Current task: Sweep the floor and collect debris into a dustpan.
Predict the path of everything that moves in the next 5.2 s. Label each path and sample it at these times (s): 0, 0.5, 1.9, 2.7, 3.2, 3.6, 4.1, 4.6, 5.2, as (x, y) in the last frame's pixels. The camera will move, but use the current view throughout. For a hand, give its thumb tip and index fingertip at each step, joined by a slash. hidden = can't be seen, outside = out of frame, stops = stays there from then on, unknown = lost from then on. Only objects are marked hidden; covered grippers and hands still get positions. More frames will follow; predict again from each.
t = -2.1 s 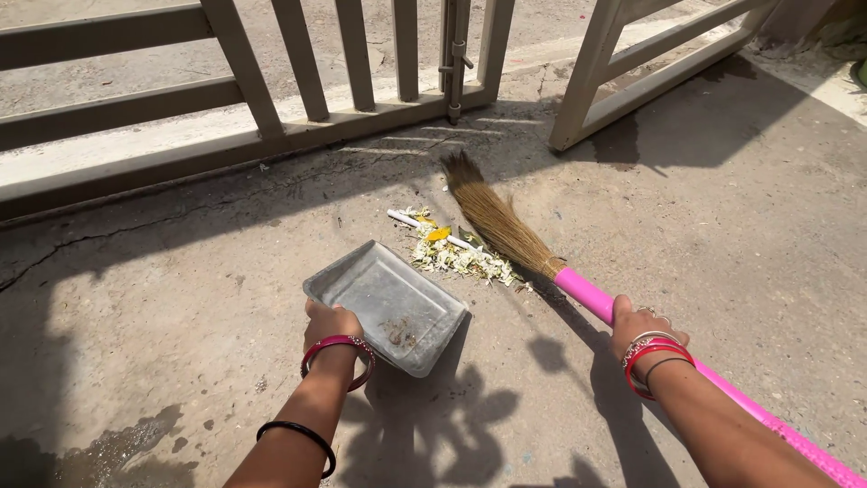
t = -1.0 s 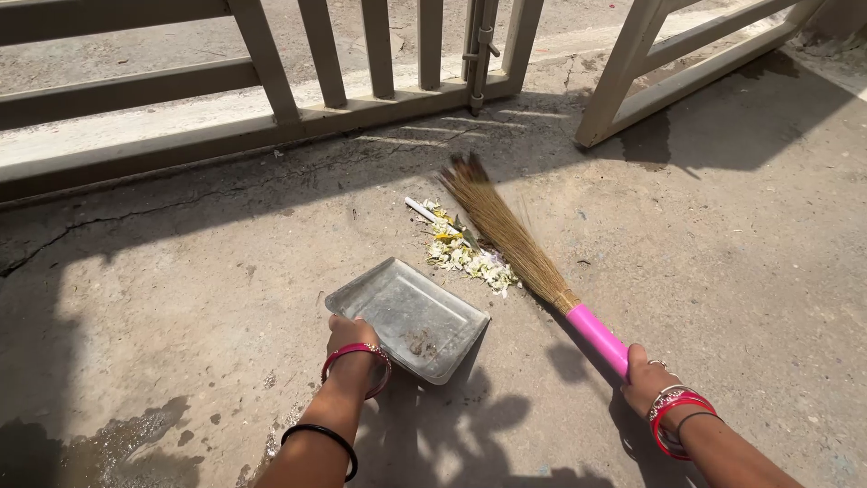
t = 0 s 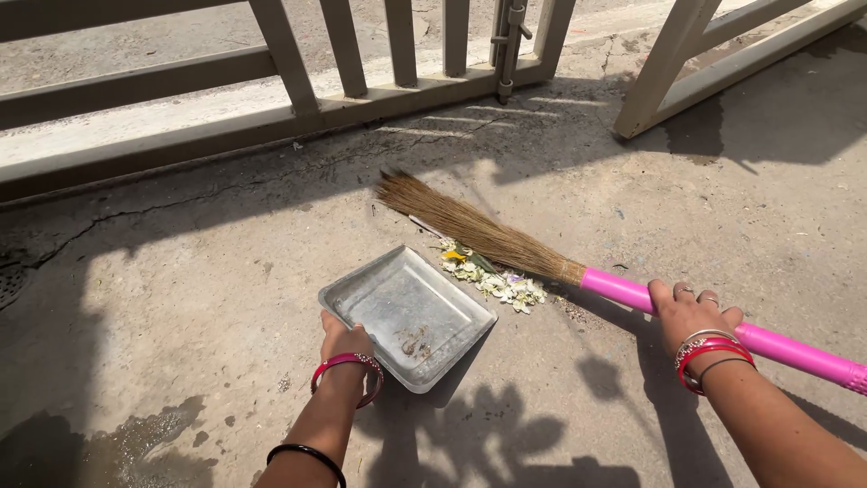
gray metal dustpan tray: (408, 317) (399, 333) (395, 339) (401, 345) stops
grass broom with pink handle: (585, 277) (614, 287) (612, 335) stops
short white plastic pipe: (428, 228) (428, 228) (428, 228) (428, 228) (432, 275) (429, 264) (423, 254) (415, 300) (231, 257)
pile of white petals and leaves: (488, 277) (490, 296) (458, 290) stops
left hand: (358, 327)/(318, 310) (336, 337)/(301, 316) (413, 352)/(374, 335) (448, 319)/(438, 282) (395, 278)/(395, 261) (415, 257)/(401, 263) (440, 263)/(435, 258) (432, 304)/(419, 298) (291, 267)/(280, 262)
right hand: (676, 318)/(657, 301) (717, 319)/(689, 302) (514, 325)/(501, 301) (477, 290)/(476, 274) (468, 290)/(462, 274) (455, 287)/(451, 271) (440, 311)/(424, 295) (435, 323)/(425, 308) (298, 290)/(293, 283)

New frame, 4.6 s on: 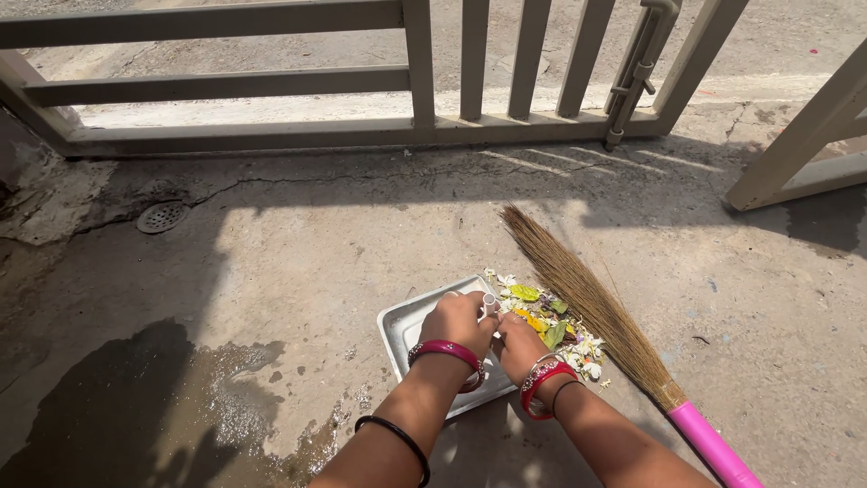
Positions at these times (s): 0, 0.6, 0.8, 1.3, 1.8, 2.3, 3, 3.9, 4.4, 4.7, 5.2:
short white plastic pipe: (488, 308) (398, 224) (241, 225) outside outside outside outside hidden hidden hidden hidden
left hand: (499, 319)/(486, 310) (395, 251)/(386, 244) (247, 257)/(241, 247) outside outside outside outside (267, 272)/(261, 253) (509, 314)/(497, 283) (551, 347)/(546, 303) (599, 362)/(595, 324)
right hand: (493, 340)/(487, 324) (392, 272)/(389, 265) (272, 270)/(276, 261) outside outside outside outside (281, 301)/(271, 242) (510, 313)/(505, 269) (584, 335)/(555, 295) (601, 384)/(593, 321)

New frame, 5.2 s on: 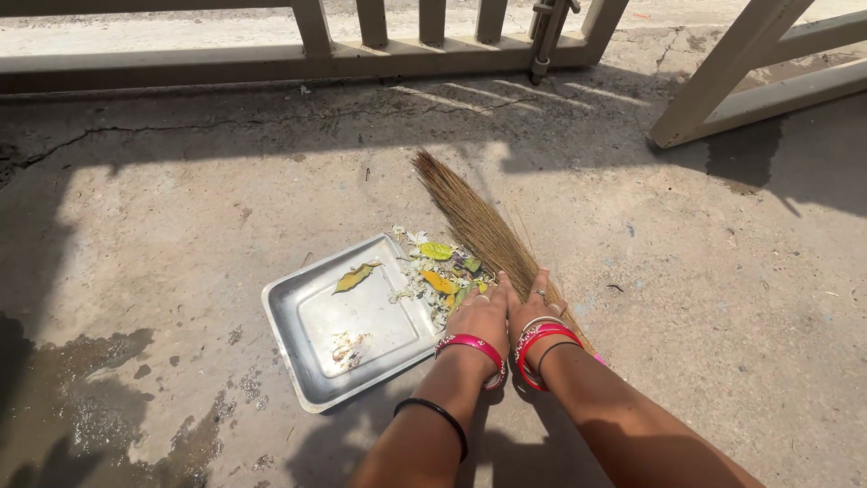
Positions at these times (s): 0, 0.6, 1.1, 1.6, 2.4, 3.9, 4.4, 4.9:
gray metal dustpan tray: (352, 320) (352, 320) (352, 320) (352, 320) (352, 320) (334, 323) (355, 334) (341, 347)
grass broom with pink handle: (555, 305) (544, 297) (545, 341) (578, 322) (560, 307) (600, 293) (633, 383) (578, 350)
left hand: (502, 320)/(500, 280) (562, 392)/(535, 361) (569, 347)/(523, 324) (523, 335)/(503, 298) (443, 323)/(444, 284) (257, 333)/(248, 330) (260, 307)/(284, 350) (278, 358)/(258, 352)
right hand: (507, 341)/(502, 276) (535, 333)/(521, 247) (506, 302)/(533, 223) (564, 322)/(573, 263) (548, 308)/(549, 253) (585, 314)/(557, 265) (631, 395)/(622, 324) (578, 354)/(565, 285)

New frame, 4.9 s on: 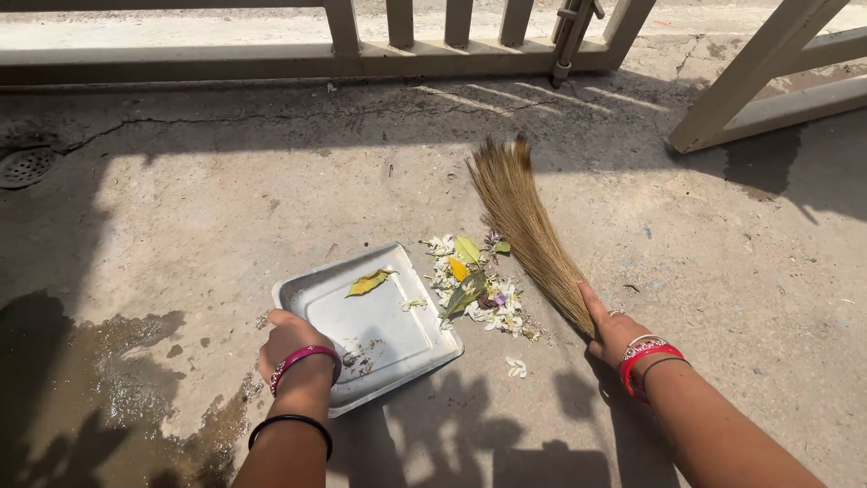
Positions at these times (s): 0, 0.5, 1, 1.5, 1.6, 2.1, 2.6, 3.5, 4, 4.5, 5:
gray metal dustpan tray: (368, 325) (361, 317) (376, 323) (384, 334) (385, 333) (386, 331) (362, 329) (362, 268) (304, 307) (324, 332) (353, 318)
grass broom with pink handle: (596, 339) (639, 370) (628, 389) (537, 371) (556, 356) (573, 352) (611, 331) (620, 360) (608, 298) (592, 296) (599, 353)
pile of white petals and leaves: (477, 286) (477, 286) (477, 286) (412, 324) (415, 317) (417, 310) (392, 305) (342, 274) (287, 316) (308, 331) (332, 315)
left hand: (308, 334)/(288, 327) (282, 312)/(268, 307) (302, 313)/(283, 315) (316, 324)/(300, 333) (320, 330)/(296, 329) (321, 337)/(293, 326) (290, 364)/(265, 329) (297, 313)/(270, 282) (243, 357)/(214, 331) (259, 358)/(238, 331) (286, 327)/(267, 313)
right hand: (595, 343)/(585, 276) (637, 380)/(626, 307) (628, 402)/(614, 324) (526, 386)/(503, 307) (546, 368)/(523, 294) (569, 363)/(544, 293) (604, 347)/(576, 276) (617, 378)/(563, 336) (624, 309)/(560, 273) (598, 318)/(577, 251) (598, 358)/(581, 286)

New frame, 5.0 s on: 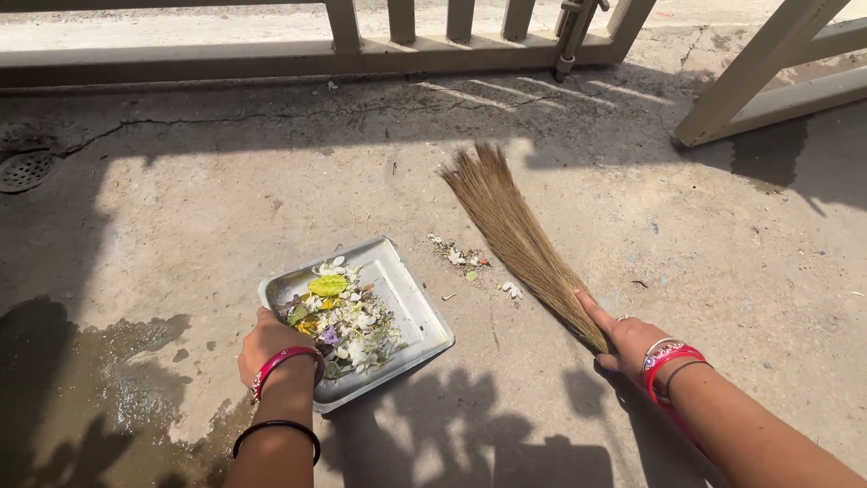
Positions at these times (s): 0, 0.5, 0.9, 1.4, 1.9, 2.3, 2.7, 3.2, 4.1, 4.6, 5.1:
gray metal dustpan tray: (356, 323) (338, 326) (323, 327) (336, 328) (342, 325) (344, 326) (360, 317) (364, 314) (345, 335) (291, 355) (295, 357)
grass broom with pink handle: (606, 352) (548, 283) (606, 269) (573, 327) (572, 324) (575, 346) (521, 382) (522, 368) (523, 364) (514, 373) (524, 351)
pile of white petals and leaves: (336, 320) (323, 322) (312, 324) (323, 325) (333, 319) (333, 321) (354, 312) (367, 305) (338, 334) (285, 352) (289, 354)
left hand: (289, 333)/(269, 319) (279, 348)/(246, 337) (269, 351)/(232, 346) (267, 344)/(241, 343) (267, 341)/(252, 345) (300, 357)/(239, 335) (298, 339)/(258, 328) (311, 343)/(269, 331) (294, 361)/(249, 344) (218, 381)/(194, 371) (207, 375)/(196, 377)
right hand: (605, 357)/(585, 285) (548, 300)/(531, 235) (626, 279)/(558, 243) (566, 342)/(539, 275) (567, 336)/(547, 266) (567, 361)/(556, 288) (517, 389)/(510, 307) (516, 376)/(510, 295) (512, 381)/(491, 299) (508, 384)/(485, 306) (520, 359)/(505, 283)

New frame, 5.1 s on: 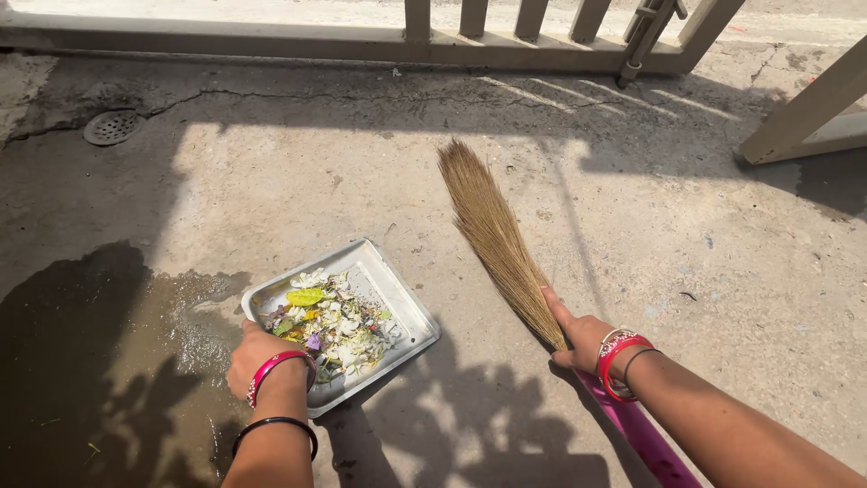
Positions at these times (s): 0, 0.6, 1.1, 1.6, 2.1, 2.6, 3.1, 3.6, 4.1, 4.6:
gray metal dustpan tray: (341, 327) (351, 320) (302, 321) (359, 318) (410, 302) (431, 290) (433, 274) (453, 240) (471, 171) (565, 30)
grass broom with pink handle: (564, 350) (575, 325) (540, 315) (591, 316) (609, 364) (613, 312) (576, 276) (557, 292) stops
pile of white petals and leaves: (331, 325) (340, 321) (296, 324) (354, 317) (402, 302) (418, 291) (421, 273) (438, 241) (455, 175) (526, 39)
left hand: (263, 331)/(252, 333) (294, 349)/(267, 329) (254, 358)/(219, 356) (304, 350)/(276, 322) (353, 331)/(332, 301) (365, 310)/(341, 281) (361, 297)/(339, 261) (385, 273)/(354, 233) (390, 200)/(367, 161) (420, 58)/(399, 21)
right hand: (558, 357)/(551, 281) (554, 335)/(552, 264) (538, 323)/(514, 262) (579, 320)/(579, 253) (616, 422)/(640, 386) (635, 352)/(640, 331) (600, 309)/(604, 294) (548, 319)/(557, 258) (548, 208)/(545, 195) (717, 105)/(698, 87)

